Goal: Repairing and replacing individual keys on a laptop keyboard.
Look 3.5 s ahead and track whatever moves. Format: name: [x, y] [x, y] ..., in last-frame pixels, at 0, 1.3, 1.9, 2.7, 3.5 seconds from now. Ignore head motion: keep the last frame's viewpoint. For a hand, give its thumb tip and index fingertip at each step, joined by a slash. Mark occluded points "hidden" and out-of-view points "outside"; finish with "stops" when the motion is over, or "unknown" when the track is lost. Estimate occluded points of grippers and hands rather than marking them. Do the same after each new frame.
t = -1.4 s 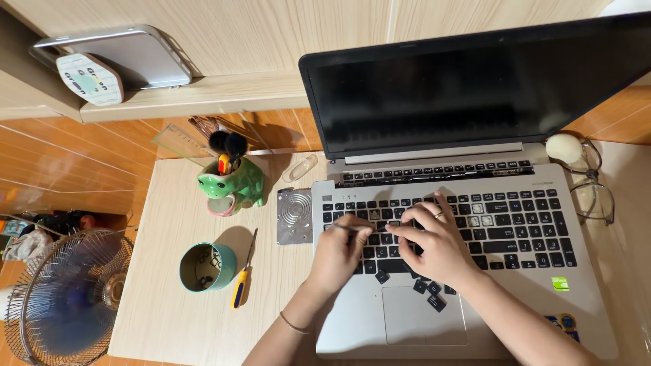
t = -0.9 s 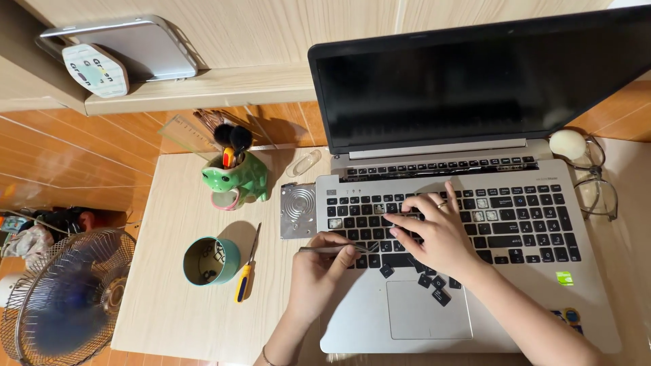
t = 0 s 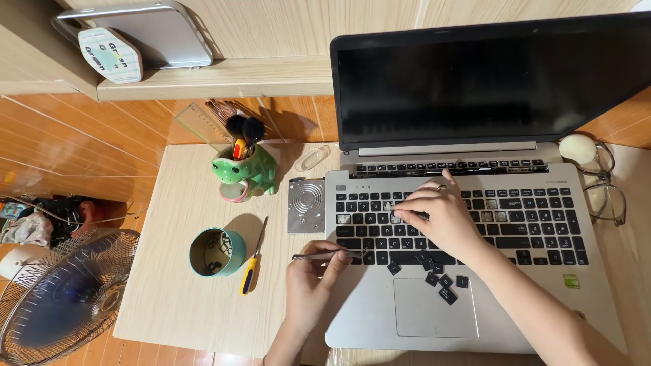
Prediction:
curved metal tweezers: [328, 255] [363, 230] [376, 223] hidden [268, 258]
left hand: [343, 255]/[340, 253] [380, 231]/[373, 226] [383, 226]/[378, 223] [369, 235]/[370, 228] [273, 262]/[273, 261]
right hand: [398, 217]/[398, 212] [399, 218]/[403, 214] [414, 235]/[405, 227] [424, 227]/[402, 226] [426, 223]/[391, 207]

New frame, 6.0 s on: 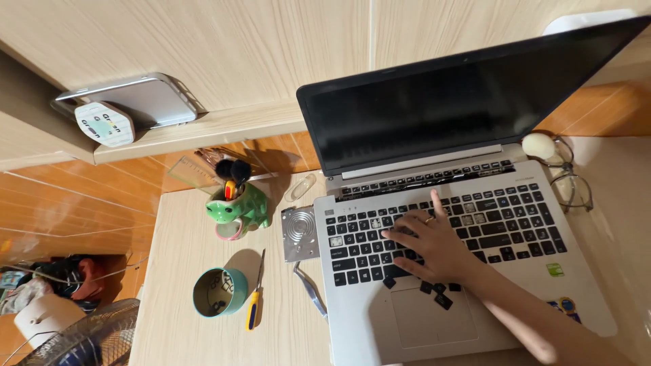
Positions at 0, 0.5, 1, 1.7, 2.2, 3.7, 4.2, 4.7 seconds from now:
round teal tin: [220, 292] [220, 292] [220, 292] [262, 294] [269, 306] [267, 295] stops
silver laptop keyboard panel: [455, 259] [455, 259] [455, 259] [455, 259] [444, 263] [436, 270] [443, 263] [443, 263]
right hand: [393, 262]/[385, 232] [391, 264]/[380, 230] [444, 275]/[432, 248] [404, 296]/[405, 271] [408, 241]/[407, 202] [444, 319]/[434, 261] [450, 320]/[451, 277] [408, 291]/[410, 283]

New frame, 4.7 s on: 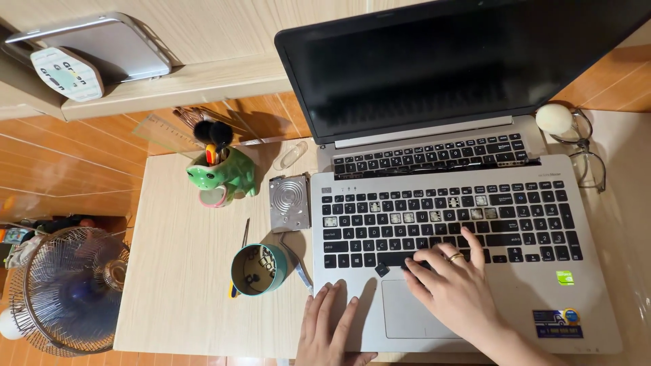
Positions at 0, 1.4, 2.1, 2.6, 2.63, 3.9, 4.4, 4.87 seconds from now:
round teal tin: [260, 268] [257, 265] [335, 260] [340, 265] stops
silver laptop keyboard panel: [456, 250] [456, 250] [456, 250] [458, 247] [458, 246] [457, 235] stops
black square keycap: hidden [435, 284] [480, 243] [488, 211] [488, 207] [500, 207] [461, 230] [462, 233]
small key hinge clip: hidden hidden hidden hidden hidden hidden [379, 252] [413, 231]
left hand: [379, 356]/[353, 298] [302, 277]/[289, 265] [336, 301]/[343, 279] [410, 353]/[424, 348] [413, 354]/[428, 346] [340, 257]/[343, 254] [367, 242]/[374, 240] [397, 231]/[400, 221]
right hand: [409, 275]/[413, 266] [449, 285]/[426, 290] [496, 243]/[471, 256] [508, 211]/[475, 220] [507, 207]/[475, 218] [522, 207]/[482, 222] [482, 231]/[443, 239] [487, 230]/[450, 242]

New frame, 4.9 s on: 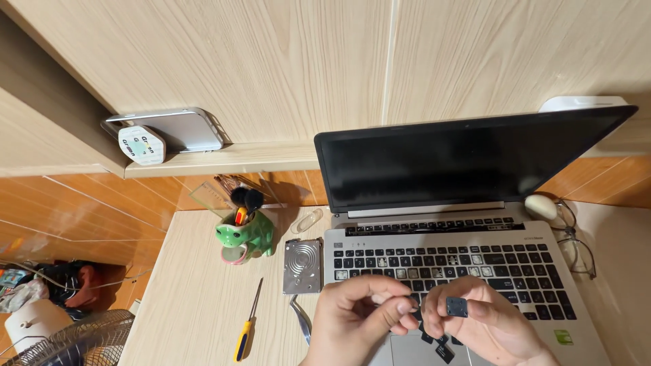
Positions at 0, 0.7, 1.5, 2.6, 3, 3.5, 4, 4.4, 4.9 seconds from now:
black square keycap: [457, 307] [449, 316] [461, 318] [449, 329] [447, 331] [452, 316] [452, 320] stops
small key hinge clip: [415, 302] [425, 304] [425, 322] [440, 327] stops
left hand: [402, 301]/[404, 292] [416, 307]/[407, 288] [414, 321]/[414, 311] [435, 336]/[430, 324] [432, 331]/[429, 322] [421, 325]/[424, 316] [422, 333]/[423, 322] [424, 336]/[413, 321] [425, 336]/[417, 326]
right hand: [477, 306]/[447, 314] [461, 323]/[436, 312] [481, 321]/[444, 320] [459, 341]/[437, 324] [458, 344]/[436, 332] [469, 324]/[436, 317] [471, 326]/[438, 320] [466, 328]/[436, 317] [467, 327]/[434, 328]

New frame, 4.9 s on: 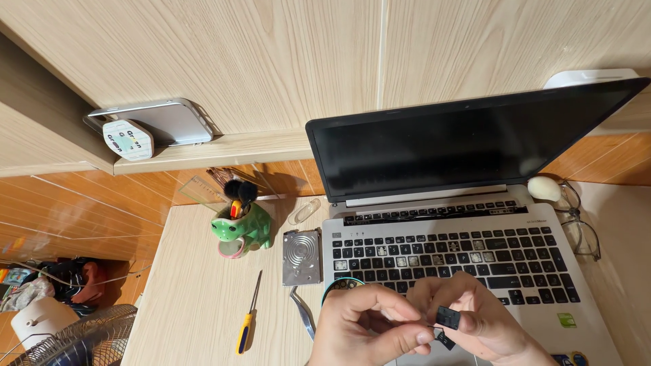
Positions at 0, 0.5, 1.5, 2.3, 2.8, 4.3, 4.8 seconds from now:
black square keycap: [448, 318] [447, 318] [436, 319] [437, 318] [435, 302] [442, 315] [452, 323]
left hand: [423, 333]/[415, 322] [418, 325]/[410, 314] [426, 329]/[420, 323] [432, 317]/[423, 312] [429, 305]/[420, 302] [437, 313]/[419, 300] [436, 339]/[449, 326]
right hand: [466, 322]/[432, 322] [465, 321]/[435, 319] [451, 312]/[432, 304] [450, 313]/[433, 305] [438, 313]/[435, 303] [443, 334]/[437, 299] [468, 331]/[437, 309]

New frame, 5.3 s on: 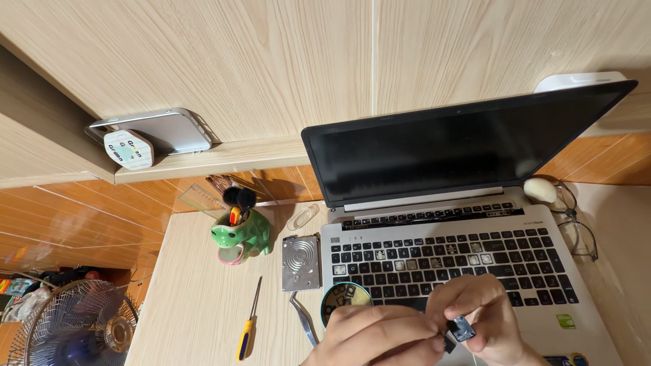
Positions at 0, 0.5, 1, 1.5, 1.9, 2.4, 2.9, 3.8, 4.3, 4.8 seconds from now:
black square keycap: [462, 328] [454, 333] [452, 342] [453, 342] [450, 337] [449, 329] [449, 335] [448, 340] [449, 343] [450, 336]
left hand: [435, 365]/[446, 354] [429, 347]/[435, 343] [419, 342]/[434, 345] [421, 348]/[423, 344] [426, 339]/[427, 347] [432, 333]/[440, 341] [425, 341]/[440, 347] [419, 337]/[435, 351] [412, 341]/[430, 353] [417, 331]/[427, 350]
right hand: [479, 343]/[453, 311] [477, 349]/[447, 314] [473, 362]/[446, 322] [470, 364]/[448, 322] [464, 344]/[445, 318] [460, 345]/[445, 313] [462, 347]/[445, 318] [462, 355]/[447, 322] [461, 359]/[447, 327] [464, 351]/[452, 322]

